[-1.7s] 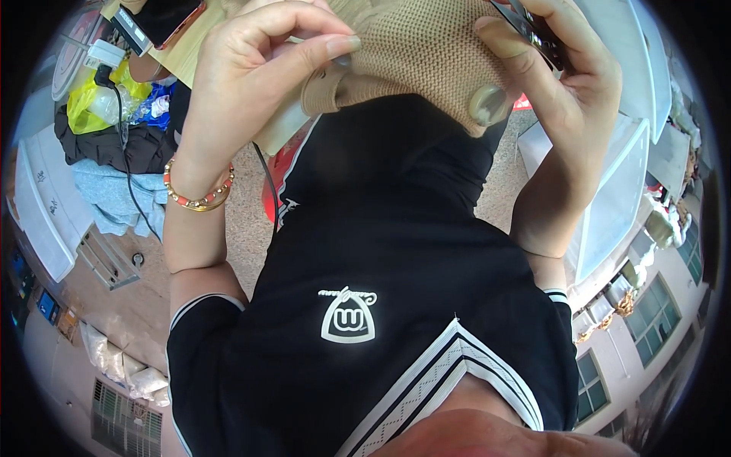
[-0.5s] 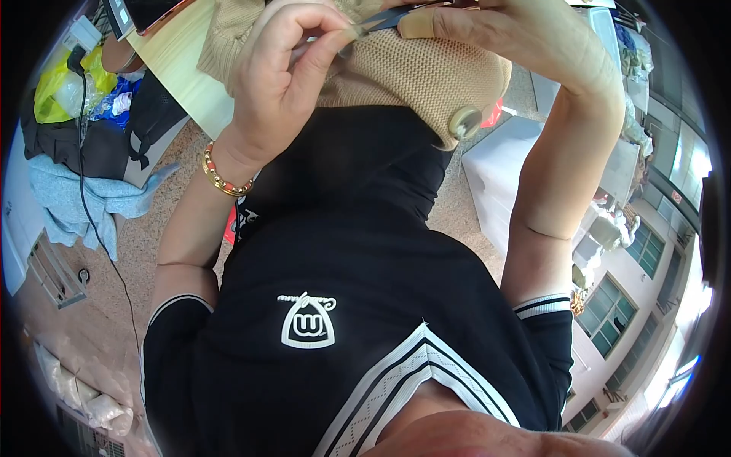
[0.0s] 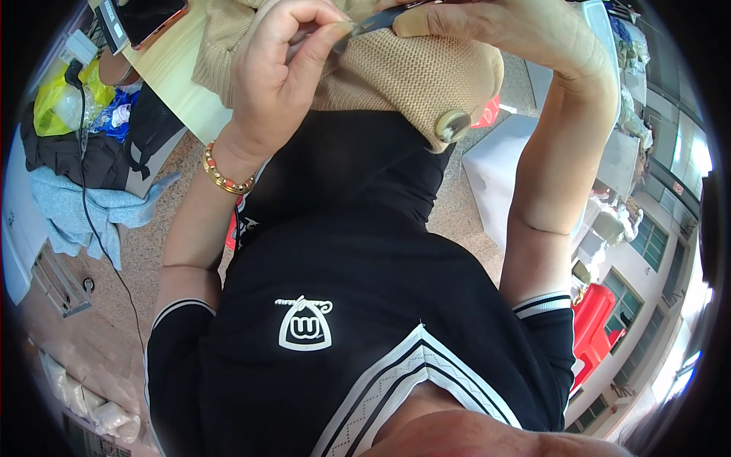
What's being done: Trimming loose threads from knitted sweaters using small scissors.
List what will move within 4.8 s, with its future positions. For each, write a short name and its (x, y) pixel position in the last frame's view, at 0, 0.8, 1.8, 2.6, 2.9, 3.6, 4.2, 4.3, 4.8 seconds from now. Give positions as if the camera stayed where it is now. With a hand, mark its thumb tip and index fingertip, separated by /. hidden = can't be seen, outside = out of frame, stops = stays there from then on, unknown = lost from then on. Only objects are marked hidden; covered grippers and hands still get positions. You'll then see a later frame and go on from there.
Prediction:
small black thread scissors: (397, 14) (402, 10) (438, 131) (454, 120) (455, 120) (492, 76) (501, 56) (538, 75) (518, 62)
beige knitted sweater with buttons: (383, 66) (379, 61) outside (437, 44) (447, 41) (435, 56) (437, 57) (466, 68) (444, 43)
left hand: (326, 32)/(331, 20) (302, 22)/(311, 5) (375, 98)/(400, 72) (395, 27)/(411, 17) (400, 19)/(424, 14) (396, 27)/(419, 17) (413, 22)/(440, 18) (422, 32)/(448, 25) (419, 2)/outside
right hand: (406, 30)/(391, 9) (417, 31)/(402, 11) (428, 149)/(431, 117) (435, 134)/(446, 96) (436, 133)/(453, 94) (476, 86)/(480, 36) (473, 58)/(473, 42) (511, 68)/(519, 52) (503, 52)/(505, 23)

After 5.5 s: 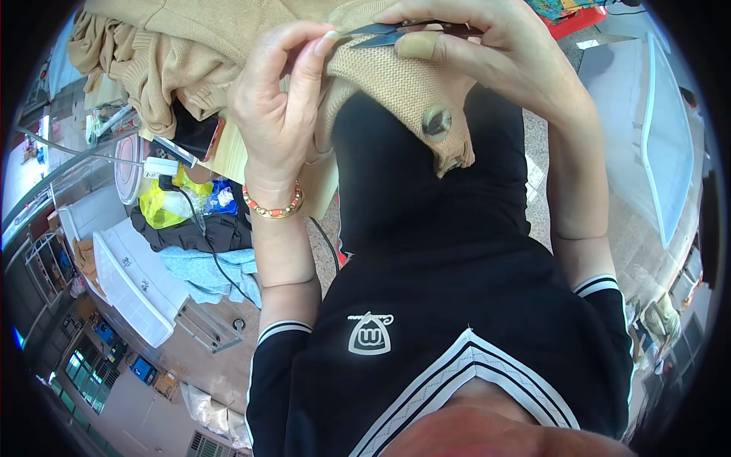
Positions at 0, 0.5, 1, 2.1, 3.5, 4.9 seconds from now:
small black thread scissors: (405, 32) (389, 27) (382, 30) (383, 27) hidden (469, 116)
beige knitted sweater with buttons: (360, 59) (360, 60) (360, 65) (370, 66) (399, 71) (374, 71)
left hand: (324, 41)/(324, 28) (329, 29)/(328, 19) (308, 36)/(315, 22) (316, 26)/(315, 17) (368, 98)/(383, 66) (337, 74)/(339, 64)
right hand: (419, 65)/(369, 14) (395, 42)/(361, 6) (395, 59)/(354, 23) (402, 36)/(363, 5) (485, 48)/(476, 6) (445, 116)/(415, 79)

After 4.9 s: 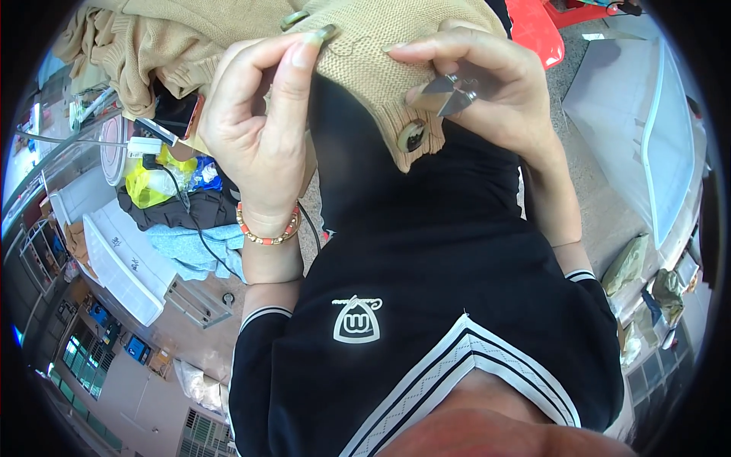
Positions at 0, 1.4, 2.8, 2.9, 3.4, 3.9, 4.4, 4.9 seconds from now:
small black thread scissors: (455, 93) (409, 29) (410, 26) (413, 25) (430, 27) (443, 28) (434, 38) (410, 31)
beige knitted sweater with buttons: (348, 43) (357, 57) (362, 56) (363, 57) (361, 42) (373, 40) (368, 47) (346, 49)
left hand: (306, 48)/(308, 37) (315, 41)/(319, 28) (315, 42)/(323, 30) (319, 40)/(327, 29) (324, 46)/(343, 16) (329, 55)/(349, 30) (333, 37)/(334, 26) (301, 21)/(304, 11)
right hand: (429, 92)/(394, 51) (406, 57)/(385, 5) (407, 59)/(383, 14) (411, 52)/(390, 6) (422, 51)/(407, 4) (439, 72)/(423, 24) (432, 84)/(427, 34) (405, 59)/(387, 18)

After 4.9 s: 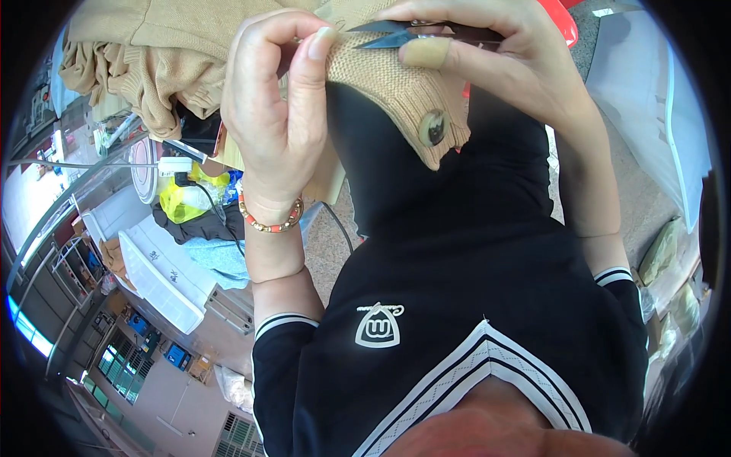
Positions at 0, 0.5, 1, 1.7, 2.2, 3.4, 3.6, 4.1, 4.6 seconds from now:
small black thread scissors: (413, 33) (389, 16) (360, 26) (488, 76) (450, 69) (451, 56) (441, 63) (424, 65) (425, 62)
beige knitted sweater with buttons: (354, 59) (355, 56) (356, 62) (395, 67) (337, 60) (342, 56) (340, 57) (336, 55) (330, 52)
left hand: (306, 38)/(307, 27) (289, 25)/(296, 9) (289, 25)/(293, 7) (381, 105)/(378, 66) (325, 98)/(302, 63) (353, 93)/(343, 74) (342, 89)/(334, 75) (330, 88)/(324, 74) (331, 87)/(324, 74)
right hand: (414, 63)/(389, 23) (398, 54)/(358, 7) (374, 32)/(355, 22) (490, 100)/(465, 53) (452, 88)/(421, 57) (453, 86)/(433, 30) (445, 91)/(422, 37) (431, 91)/(412, 45) (430, 88)/(411, 38)

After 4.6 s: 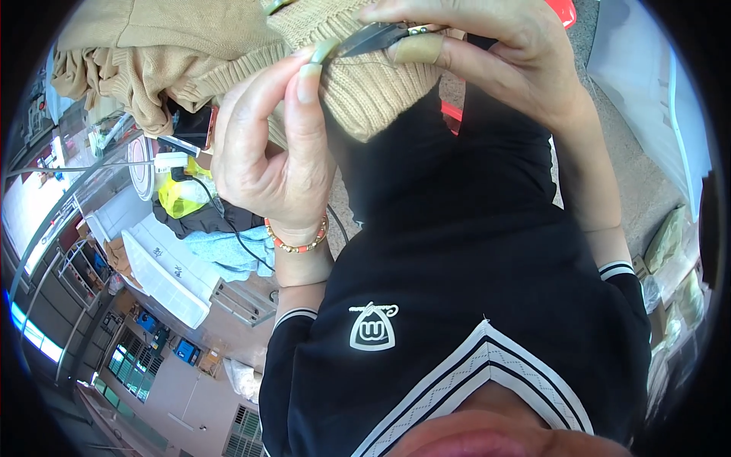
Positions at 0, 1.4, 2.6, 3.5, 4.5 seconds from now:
small black thread scissors: (400, 32) (397, 37) (507, 18) (445, 29) outside
beige knitted sweater with buttons: (299, 32) (297, 36) outside (364, 37) outside
left hand: (305, 68)/(296, 54) (308, 64)/(295, 54) (340, 0)/(342, 30) (314, 1)/outside outside
right hand: (409, 59)/(383, 9) (403, 67)/(375, 17) (425, 17)/outside (456, 53)/outside outside

